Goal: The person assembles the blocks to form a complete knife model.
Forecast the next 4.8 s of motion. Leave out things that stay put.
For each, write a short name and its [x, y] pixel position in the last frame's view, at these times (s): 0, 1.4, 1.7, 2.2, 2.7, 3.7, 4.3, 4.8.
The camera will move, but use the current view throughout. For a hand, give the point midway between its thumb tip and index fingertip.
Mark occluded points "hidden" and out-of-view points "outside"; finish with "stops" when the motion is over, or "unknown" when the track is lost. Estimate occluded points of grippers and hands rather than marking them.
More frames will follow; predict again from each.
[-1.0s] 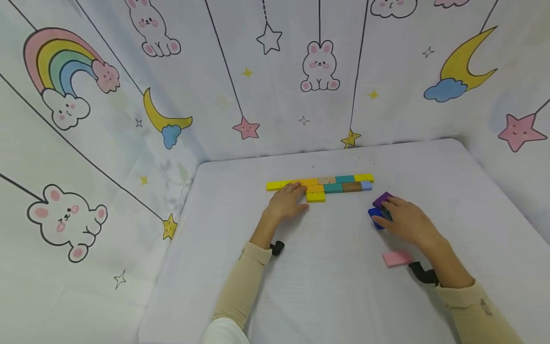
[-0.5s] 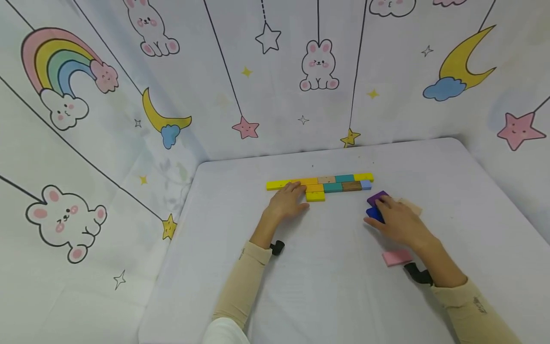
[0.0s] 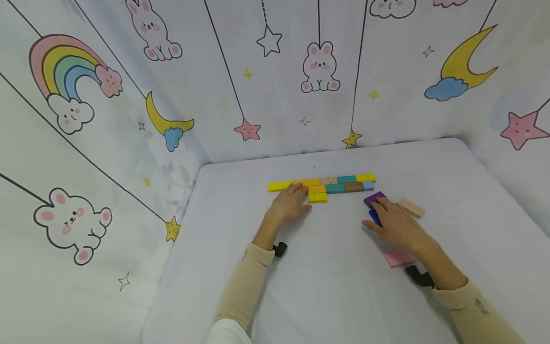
purple rectangular block: [375, 199] [353, 201] [349, 201] [345, 200] [341, 197] [339, 197] stops
right hand: [370, 215] [353, 217] [349, 218] [345, 218] [340, 216] [336, 215] [330, 215] [327, 215]

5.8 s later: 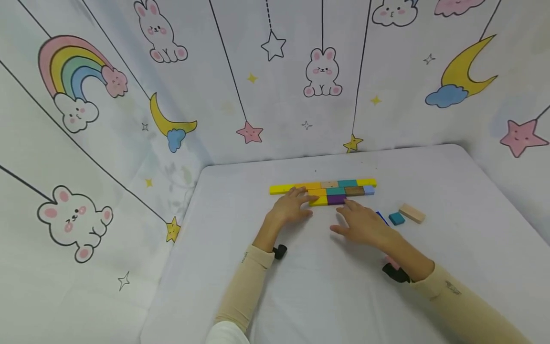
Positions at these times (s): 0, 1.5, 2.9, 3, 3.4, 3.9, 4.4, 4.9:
beige wooden block: [412, 213] [412, 213] [395, 205] [394, 205] [387, 205] [378, 204] [372, 203] [366, 202]
right hand: [337, 220] [387, 230] [386, 223] [385, 223] [381, 223] [375, 223] [369, 223] [363, 219]

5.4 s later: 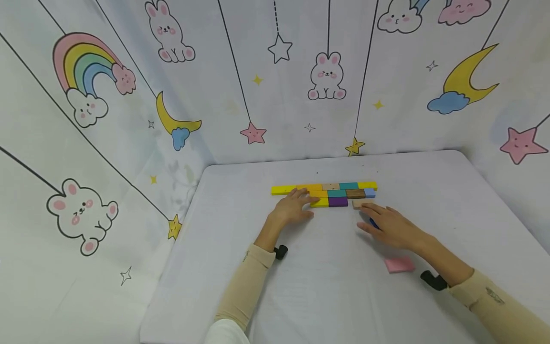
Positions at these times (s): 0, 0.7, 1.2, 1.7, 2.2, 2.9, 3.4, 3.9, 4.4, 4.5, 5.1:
dark blue rectangular block: [375, 224] [375, 224] [375, 224] [375, 224] [375, 224] [379, 226] [376, 225] [367, 223] [358, 222] [356, 222] [344, 221]

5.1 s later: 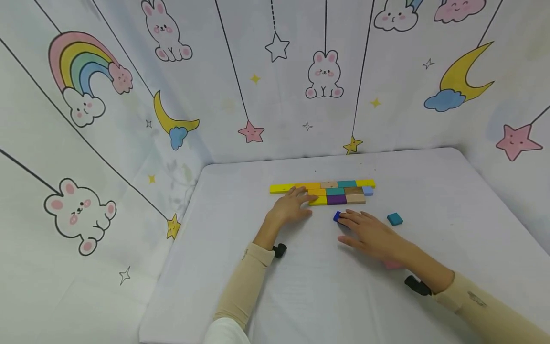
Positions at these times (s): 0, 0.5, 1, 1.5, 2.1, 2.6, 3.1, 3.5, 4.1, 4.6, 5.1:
dark blue rectangular block: [342, 219] [331, 218] [323, 215] [319, 210] stops
right hand: [341, 231] [329, 229] [322, 226] [319, 221] [316, 218] unknown

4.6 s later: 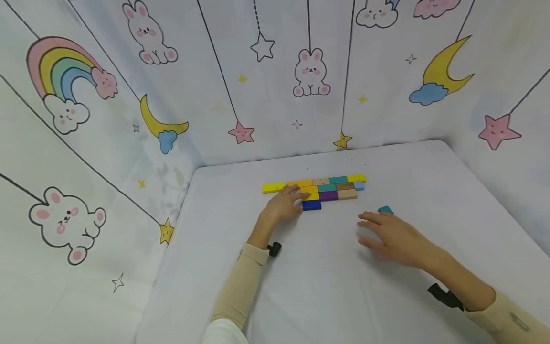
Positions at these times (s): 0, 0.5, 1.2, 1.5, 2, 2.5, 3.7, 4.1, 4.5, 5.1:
pink rectangular block: [386, 253] [386, 253] [386, 253] [388, 252] [387, 249] [375, 240] [348, 216] [341, 209] [337, 206] [332, 204]
right hand: [361, 233] [372, 246] [383, 263] [388, 268] [386, 271] [376, 263] [351, 235] [343, 226] [338, 223] [334, 220]

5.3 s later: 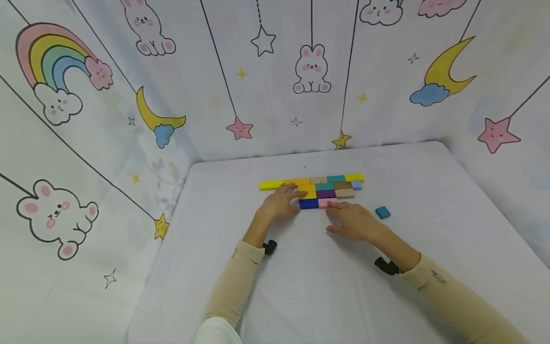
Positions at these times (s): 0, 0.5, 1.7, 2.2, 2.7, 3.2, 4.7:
small teal square block: [382, 212] [382, 212] hidden [382, 212] [376, 211] [362, 209] [342, 202]
right hand: [329, 219] [328, 220] [369, 220] [383, 223] [378, 225] [366, 224] [347, 217]

